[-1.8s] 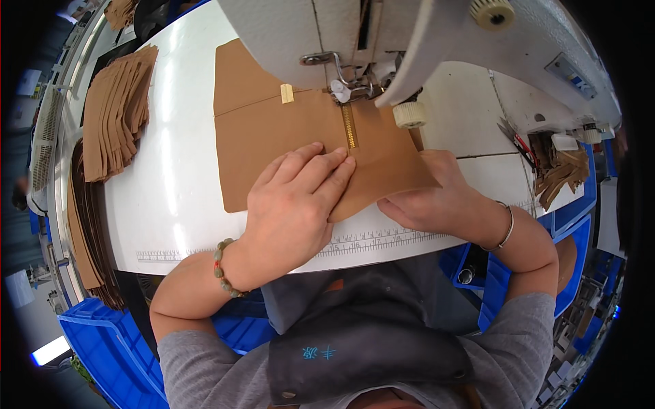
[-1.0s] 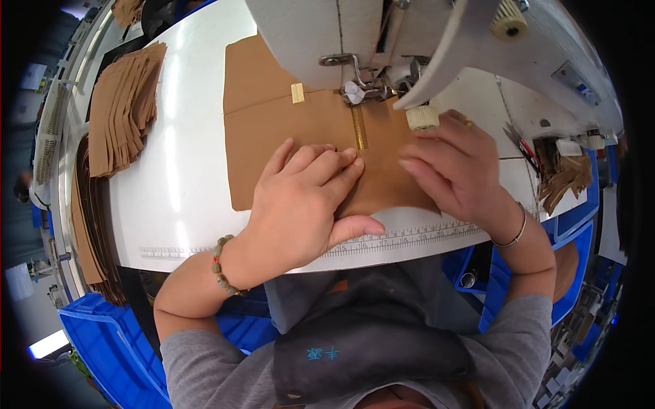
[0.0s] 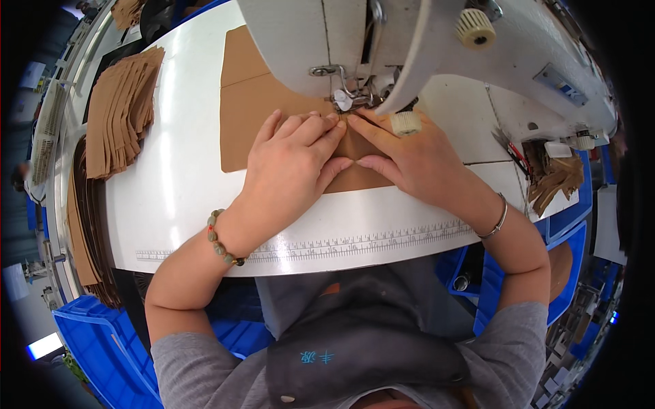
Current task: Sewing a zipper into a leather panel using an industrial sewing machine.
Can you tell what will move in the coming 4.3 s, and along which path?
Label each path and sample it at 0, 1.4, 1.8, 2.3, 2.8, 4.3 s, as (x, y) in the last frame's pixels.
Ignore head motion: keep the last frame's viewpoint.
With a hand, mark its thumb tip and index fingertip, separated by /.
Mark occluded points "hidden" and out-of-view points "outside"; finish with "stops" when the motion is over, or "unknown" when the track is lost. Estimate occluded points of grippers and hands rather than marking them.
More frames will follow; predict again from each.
brown leather panel with zipper: (322, 102) (321, 100) (322, 100) (322, 95) (386, 116) (407, 124)
left hand: (341, 162)/(339, 124) (343, 155)/(341, 117) (342, 154)/(338, 120) (341, 151)/(340, 117) (337, 160)/(333, 125) (322, 230)/(318, 203)
right hand: (363, 165)/(361, 128) (363, 155)/(361, 123) (364, 154)/(359, 122) (370, 144)/(371, 118) (360, 191)/(367, 166) (356, 199)/(356, 172)

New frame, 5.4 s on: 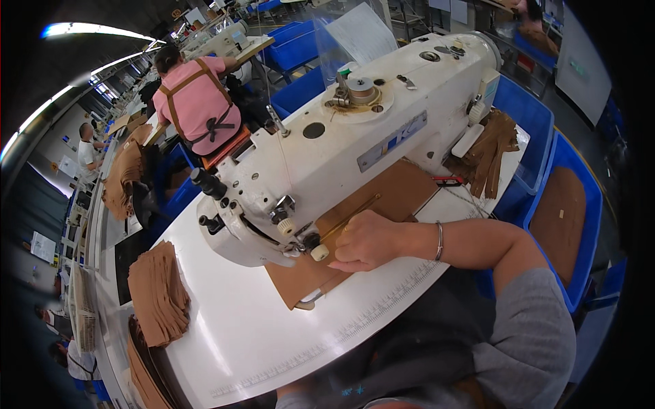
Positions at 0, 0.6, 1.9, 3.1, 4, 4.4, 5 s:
metal bobbin case: hidden hidden (341, 381) (293, 326) (290, 333) (288, 343) (328, 342)
bobbin wound with brown thread: (360, 89) (360, 89) (360, 89) (360, 89) (350, 90) (349, 209) (338, 347)
left hand: (228, 67)/(208, 75) (232, 59)/(210, 72) (332, 382)/(337, 367) (299, 322)/(282, 316) (302, 327)/(275, 326) (298, 338)/(267, 337) (327, 356)/(316, 325)
right hand: (334, 265)/(360, 255) (334, 265)/(358, 255) (346, 250)/(359, 243) (406, 83)/(404, 67) (355, 89)/(362, 74) (421, 10)/(399, 51) (336, 350)/(341, 341)

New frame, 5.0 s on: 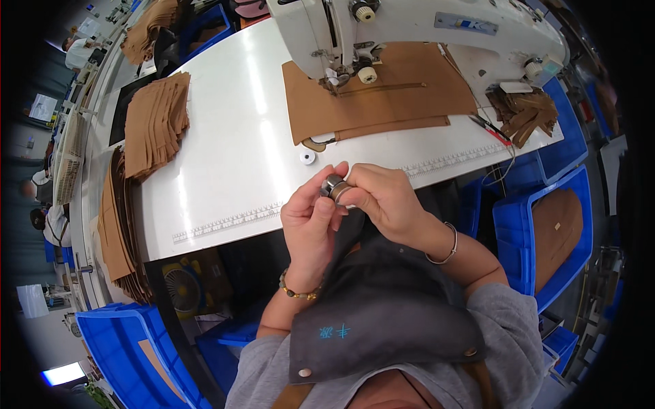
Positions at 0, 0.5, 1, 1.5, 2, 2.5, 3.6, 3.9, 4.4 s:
metal bobbin case: (332, 186) (328, 185) (347, 204) (346, 199) (345, 199) (340, 197) hidden hidden hidden
empty silver bobbin: (307, 156) (307, 156) (307, 156) (307, 156) (307, 156) (307, 156) (411, 9) outside outside
left hand: (326, 199)/(324, 164) (317, 187)/(336, 169) (341, 202)/(358, 192) (344, 200)/(345, 185) (344, 200)/(345, 185) (333, 195)/(346, 182) (254, 205)/(257, 200) (277, 128)/(282, 126) (287, 110)/(290, 113)
right hand: (338, 195)/(344, 191) (360, 182)/(358, 179) (378, 143)/(380, 139) (367, 192)/(363, 190) (364, 192)/(368, 192) (372, 176)/(369, 181) (395, 52)/(390, 34) outside outside

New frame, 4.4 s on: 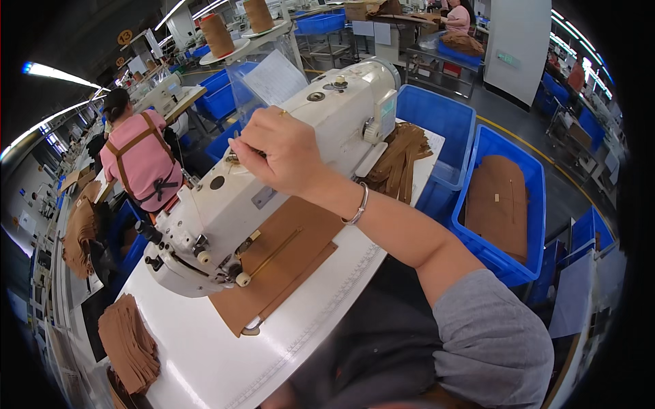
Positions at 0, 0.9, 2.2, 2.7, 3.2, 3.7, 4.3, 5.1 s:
brown leather panel with zipper: (276, 256) (276, 256) (276, 256) (276, 256) (276, 256) (276, 256) (273, 266) (230, 284)
left hand: (224, 294)/(227, 294) (262, 363)/(268, 369) (203, 305)/(207, 326) (201, 307)/(206, 330) (198, 305)/(203, 328) (193, 303)/(199, 323) (241, 304)/(229, 289) (247, 323)/(247, 297)
right hand: (237, 143)/(248, 148) (301, 113)/(292, 104) (242, 138)/(251, 128) (251, 126)/(262, 117) (244, 132)/(251, 123) (243, 125)/(252, 118) (288, 254)/(294, 235) (267, 261)/(263, 251)

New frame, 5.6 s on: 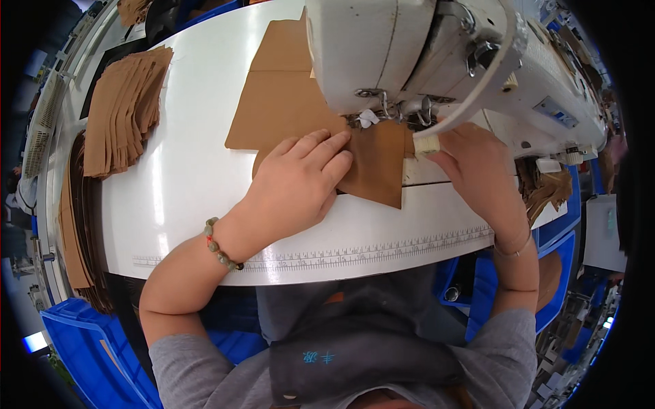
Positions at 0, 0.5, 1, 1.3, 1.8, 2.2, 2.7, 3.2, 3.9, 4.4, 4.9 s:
red-handled thread snips: hidden (510, 191) (393, 145) (379, 139) (379, 143) (380, 138) (370, 138) (377, 150) (373, 141) (372, 156) (394, 136)
left hand: (324, 181)/(343, 156) (333, 174)/(353, 151) (332, 178)/(349, 159) (334, 182)/(350, 161) (330, 188)/(338, 177) (347, 174)/(338, 156) (344, 158)/(329, 128) (343, 162)/(326, 135) (346, 161)/(329, 134) (346, 163)/(330, 135) (355, 144)/(339, 136)
right hand: (438, 152)/(443, 140) (513, 201)/(515, 190) (402, 154)/(408, 143) (387, 146)/(391, 135) (391, 154)/(394, 139) (388, 148)/(395, 135) (383, 152)/(387, 139) (388, 154)/(384, 142) (382, 151)/(387, 138) (383, 165)/(375, 141) (408, 141)/(418, 134)

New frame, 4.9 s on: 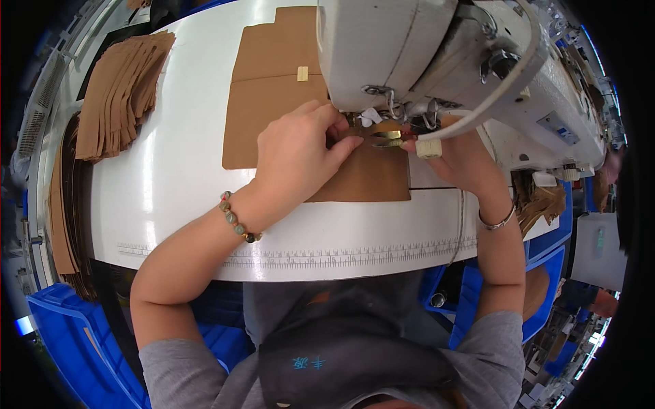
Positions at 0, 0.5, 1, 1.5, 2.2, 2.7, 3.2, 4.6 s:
brown leather panel with zipper: (315, 100) (315, 100) (315, 100) (315, 100) (325, 106) (328, 107) (326, 108) (321, 108)
red-handled thread snips: (393, 138) (372, 136) (376, 138) (478, 167) stops
left hand: (353, 143)/(338, 134) (337, 131)/(330, 132) (326, 123)/(316, 127) (286, 136)/(289, 105) (357, 200)/(353, 147) (359, 201)/(352, 153) (362, 195)/(352, 158) (344, 185)/(348, 145)
right hand: (407, 145)/(417, 139) (386, 145)/(396, 146) (387, 145)/(397, 142) (528, 168)/(531, 158) (610, 143)/(607, 141) (610, 141)/(605, 138) (610, 154)/(604, 151) (496, 169)/(497, 161)

